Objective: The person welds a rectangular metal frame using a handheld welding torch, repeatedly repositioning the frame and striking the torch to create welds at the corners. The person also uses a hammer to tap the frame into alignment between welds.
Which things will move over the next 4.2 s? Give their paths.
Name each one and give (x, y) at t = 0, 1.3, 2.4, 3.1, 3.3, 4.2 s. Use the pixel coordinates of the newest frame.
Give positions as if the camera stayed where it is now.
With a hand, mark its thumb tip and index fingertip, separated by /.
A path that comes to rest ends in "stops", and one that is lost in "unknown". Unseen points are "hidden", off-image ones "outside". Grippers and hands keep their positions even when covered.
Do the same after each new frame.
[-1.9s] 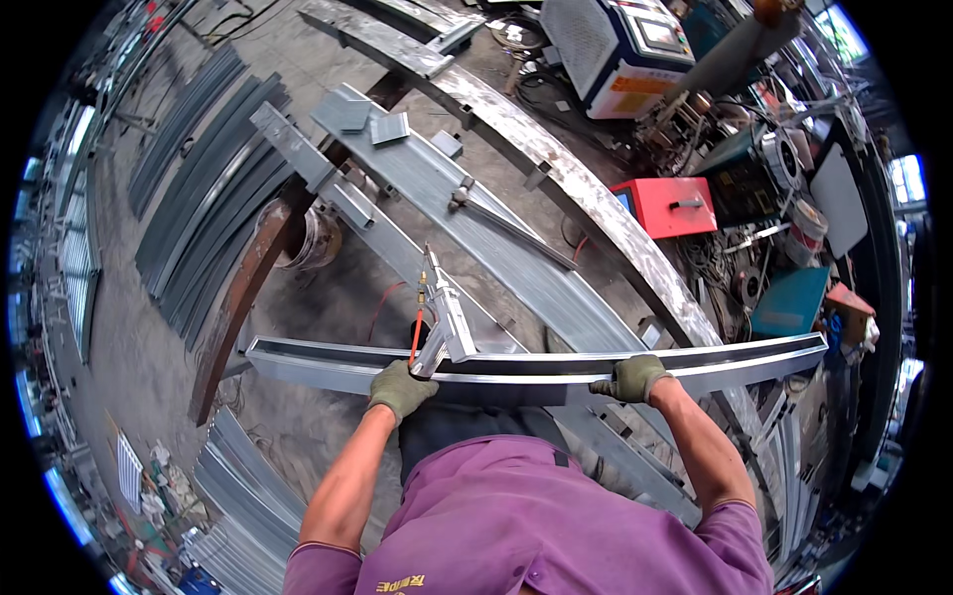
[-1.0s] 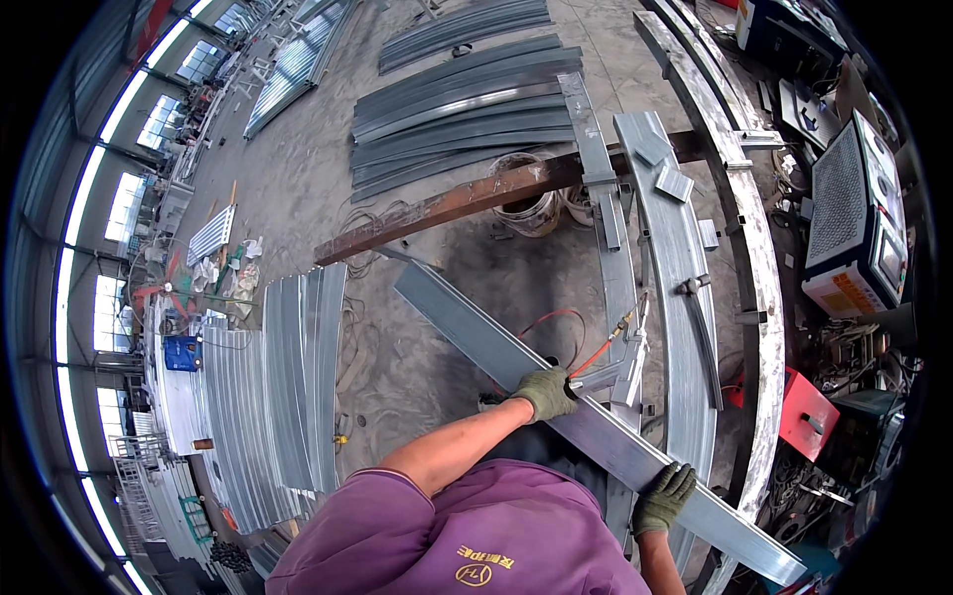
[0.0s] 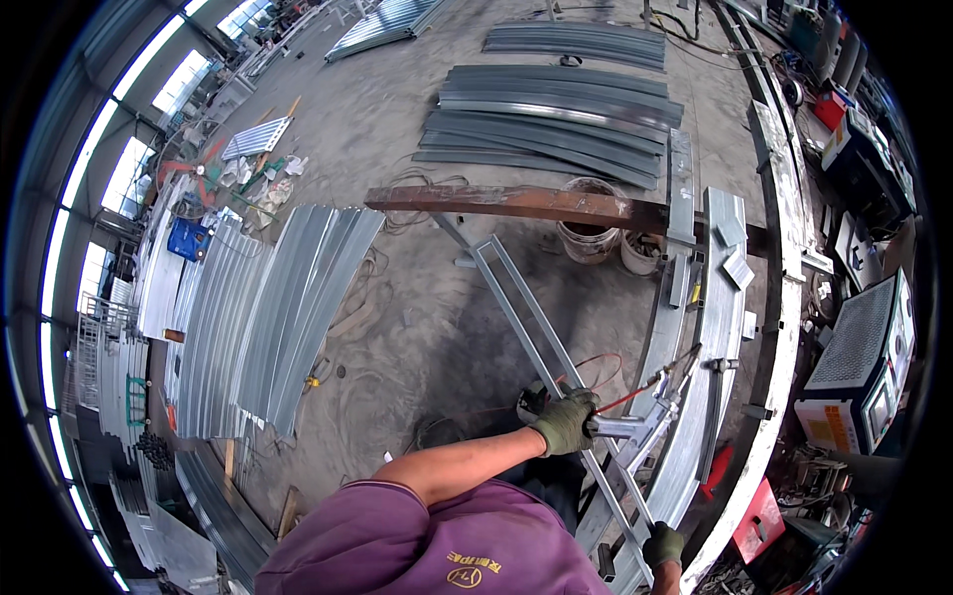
long rectangular metal frame: (588, 439) (564, 372) (557, 366) (553, 363) (566, 371) (566, 377)
silver handheld welding torch: (646, 425) (606, 322) (603, 317) (577, 309) (539, 318) (589, 348)
ball-peen hammer: (715, 409) (715, 409) (715, 409) (715, 409) (715, 409) (761, 395)
left hand: (587, 436)/(591, 411) (569, 370)/(564, 368) (519, 272)/(504, 240) (559, 395)/(569, 361) (554, 369)/(555, 359) (544, 363)/(543, 348)
right hand: (653, 539)/(652, 534) (555, 373)/(569, 359) (574, 342)/(584, 328) (543, 331)/(555, 322) (559, 353)/(572, 317) (759, 398)/(756, 407)

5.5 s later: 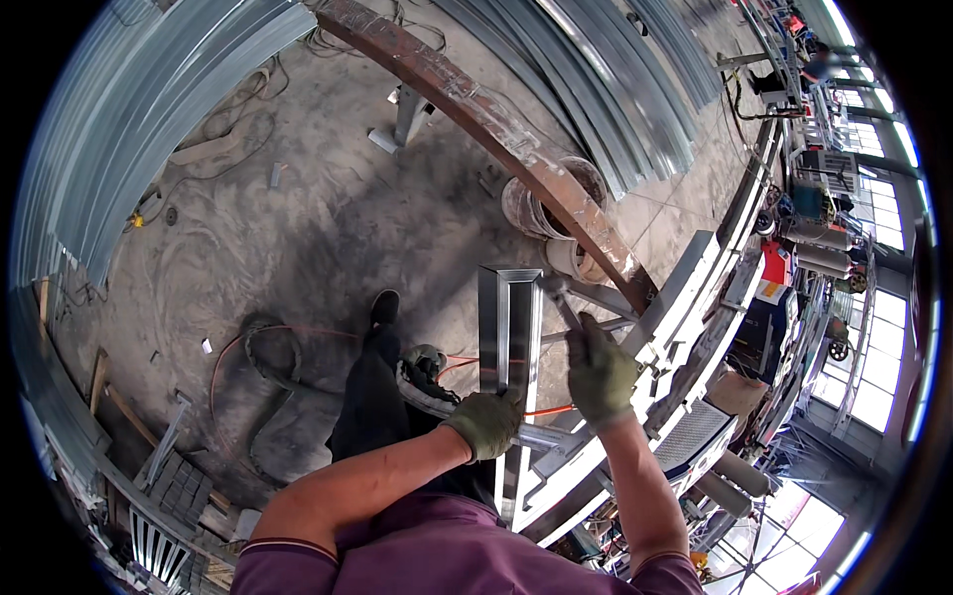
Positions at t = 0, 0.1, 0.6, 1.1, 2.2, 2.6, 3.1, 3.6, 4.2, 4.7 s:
long rectangular metal frame: (514, 419) (515, 420) (513, 421) (509, 425) (509, 431) (508, 441) (511, 441) (507, 447) stops
silver handheld welding torch: (572, 446) (574, 447) (577, 446) (556, 425) (563, 440) (539, 480) (543, 474) (534, 490) (536, 490) (551, 469)
ball-peen hammer: (576, 327) (589, 325) (597, 315) (701, 331) (565, 277) (581, 361) (580, 374) (529, 385) (528, 386) (690, 395)
left hand: (509, 436)/(510, 417) (507, 435)/(507, 418) (508, 435)/(510, 414) (504, 434)/(512, 396) (508, 428)/(513, 406) (495, 449)/(495, 435) (510, 449)/(508, 438) (500, 454)/(499, 439) (499, 460)/(501, 443) (502, 468)/(517, 426)
right hand: (583, 332)/(591, 311) (589, 332)/(596, 315) (594, 325)/(598, 318) (709, 344)/(682, 339) (566, 277)/(572, 288) (571, 349)/(558, 356) (569, 369)/(571, 365) (525, 381)/(525, 386) (533, 377)/(528, 385) (696, 409)/(666, 400)

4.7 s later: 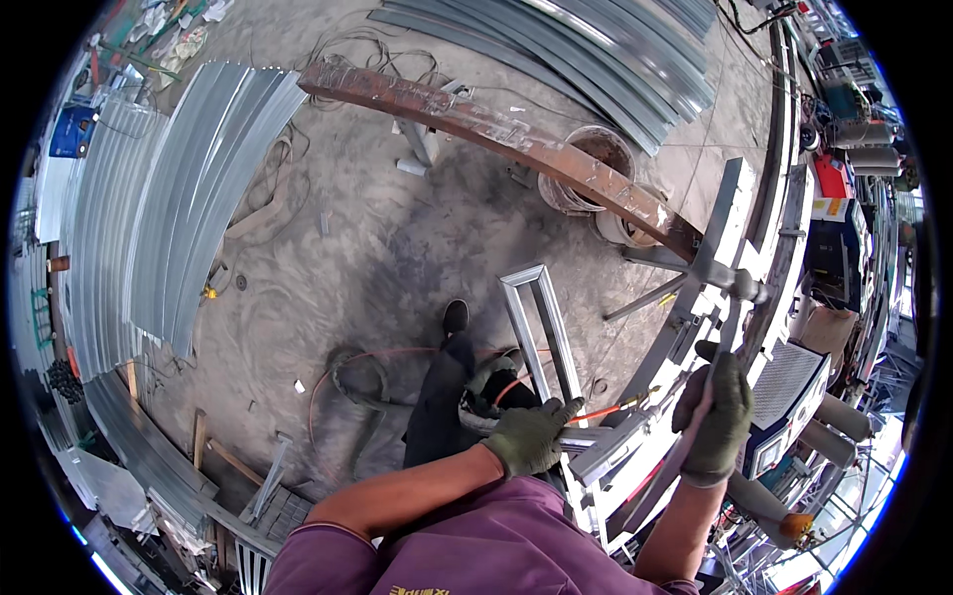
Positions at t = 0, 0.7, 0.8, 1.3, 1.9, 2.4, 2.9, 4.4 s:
silver handheld welding torch: (610, 442) (375, 282) (385, 279) (395, 332) (448, 368) (457, 368) (458, 364) (483, 354)
ball-peen hammer: (727, 339) (605, 398) (596, 403) (585, 383) stops
left hand: (559, 446)/(572, 403) (411, 334)/(416, 285) (422, 330)/(420, 275) (420, 392)/(427, 375) (449, 420)/(443, 403) (463, 415)/(459, 405) (463, 412)/(461, 396) (488, 401)/(489, 380)
right hand: (732, 354)/(701, 350) (603, 397)/(590, 400) (591, 404)/(579, 405) (581, 383)/(572, 383) (573, 385)/(567, 379) stops

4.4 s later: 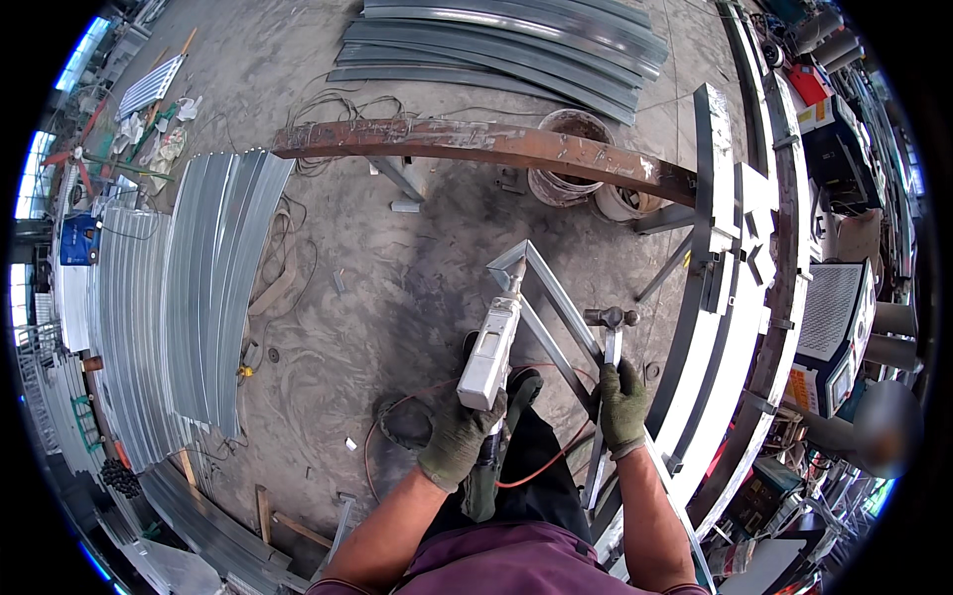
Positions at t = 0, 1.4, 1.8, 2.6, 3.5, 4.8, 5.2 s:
long rectangular metal frame: (618, 411) (614, 411) (614, 411) (614, 413) (613, 412) (598, 402) (598, 402)
silver handheld welding torch: (490, 350) (481, 374) (488, 375) (493, 380) (496, 379) (513, 382) (508, 383)
ball-peen hammer: (612, 364) (611, 365) (611, 365) (613, 365) (612, 366) (717, 304) (628, 269)
left hand: (504, 395)/(507, 377) (498, 420)/(494, 396) (508, 417)/(504, 391) (503, 418)/(510, 400) (510, 422)/(505, 403) (533, 437)/(509, 405) (512, 438)/(500, 398)
right hand: (607, 366)/(602, 361) (606, 366)/(602, 361) (606, 366)/(602, 362) (607, 366)/(604, 363) (608, 365)/(603, 362) (710, 312)/(700, 299) (624, 281)/(621, 272)

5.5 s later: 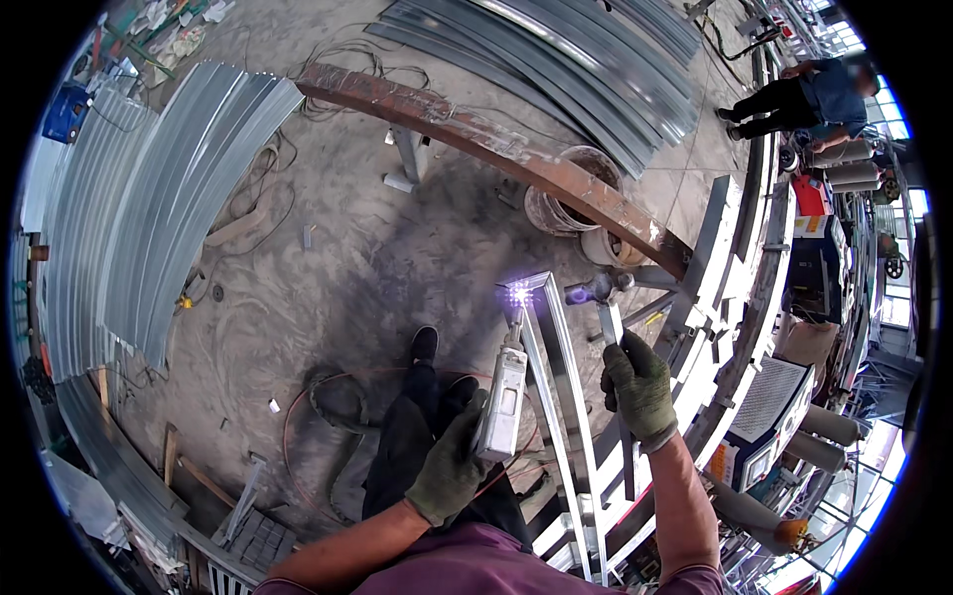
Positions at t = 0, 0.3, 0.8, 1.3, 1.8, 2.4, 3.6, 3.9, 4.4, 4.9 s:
silver handheld welding torch: (503, 402) (520, 402) (503, 412) (600, 435) (608, 440) (618, 448) (608, 459) (609, 455) (615, 456) (621, 457)
ball-peen hammer: (614, 339) (617, 353) (615, 369) (645, 280) (586, 117) (566, 135) (591, 281) (570, 246) (532, 235) (562, 286)
left hand: (495, 450)/(487, 418) (511, 453)/(490, 414) (511, 462)/(493, 423) (552, 448)/(559, 417) (560, 432)/(578, 416) (573, 438)/(584, 432) (565, 456)/(577, 435) (567, 452)/(576, 438) (570, 443)/(586, 434) (570, 454)/(590, 438)
right hand: (610, 351)/(606, 334) (611, 364)/(608, 350) (613, 375)/(605, 365) (641, 290)/(640, 305) (585, 123)/(577, 128) (556, 194)/(566, 169) (589, 280)/(597, 269) (576, 260)/(580, 237) (533, 259)/(547, 242) (563, 286)/(573, 272)

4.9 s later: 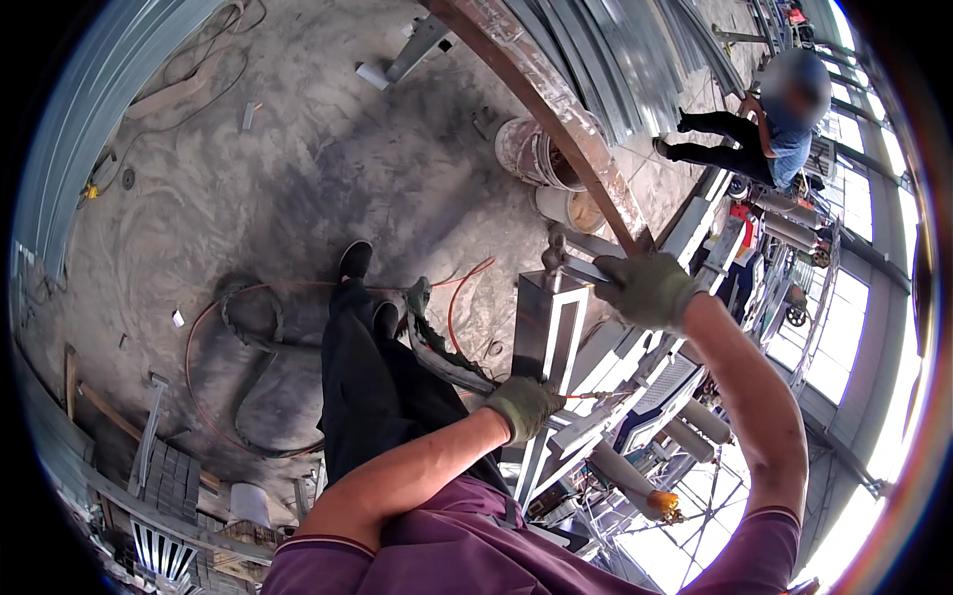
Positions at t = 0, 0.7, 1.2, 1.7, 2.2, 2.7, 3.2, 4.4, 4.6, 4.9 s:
long rectangular metal frame: (539, 402) (537, 404) (539, 401) (532, 417) (531, 426) (530, 427) (527, 435) (529, 418) (525, 422) (520, 417)
silver handheld welding torch: (584, 425) (585, 428) (585, 427) (570, 432) (556, 430) (540, 439) (534, 444) (525, 425) (520, 444) (514, 456)
ball-peen hammer: (593, 274) (584, 272) (563, 264) (599, 281) (635, 301) (606, 349) (587, 345) (573, 414) (574, 414) (556, 420)
left hand: (536, 416)/(554, 403) (538, 414)/(553, 405) (540, 413)/(554, 404) (532, 421)/(544, 404) (520, 420)/(533, 400) (510, 417)/(526, 402) (510, 421)/(523, 409) (502, 419)/(513, 399) (494, 436)/(510, 412) (481, 440)/(503, 419)
right hand: (601, 279)/(602, 261) (588, 280)/(593, 267) (563, 268)/(569, 258) (602, 282)/(606, 273) (633, 318)/(637, 298) (600, 360)/(608, 347) (587, 361)/(596, 342) (577, 414)/(566, 412) (580, 411)/(565, 410) (565, 411)/(553, 411)

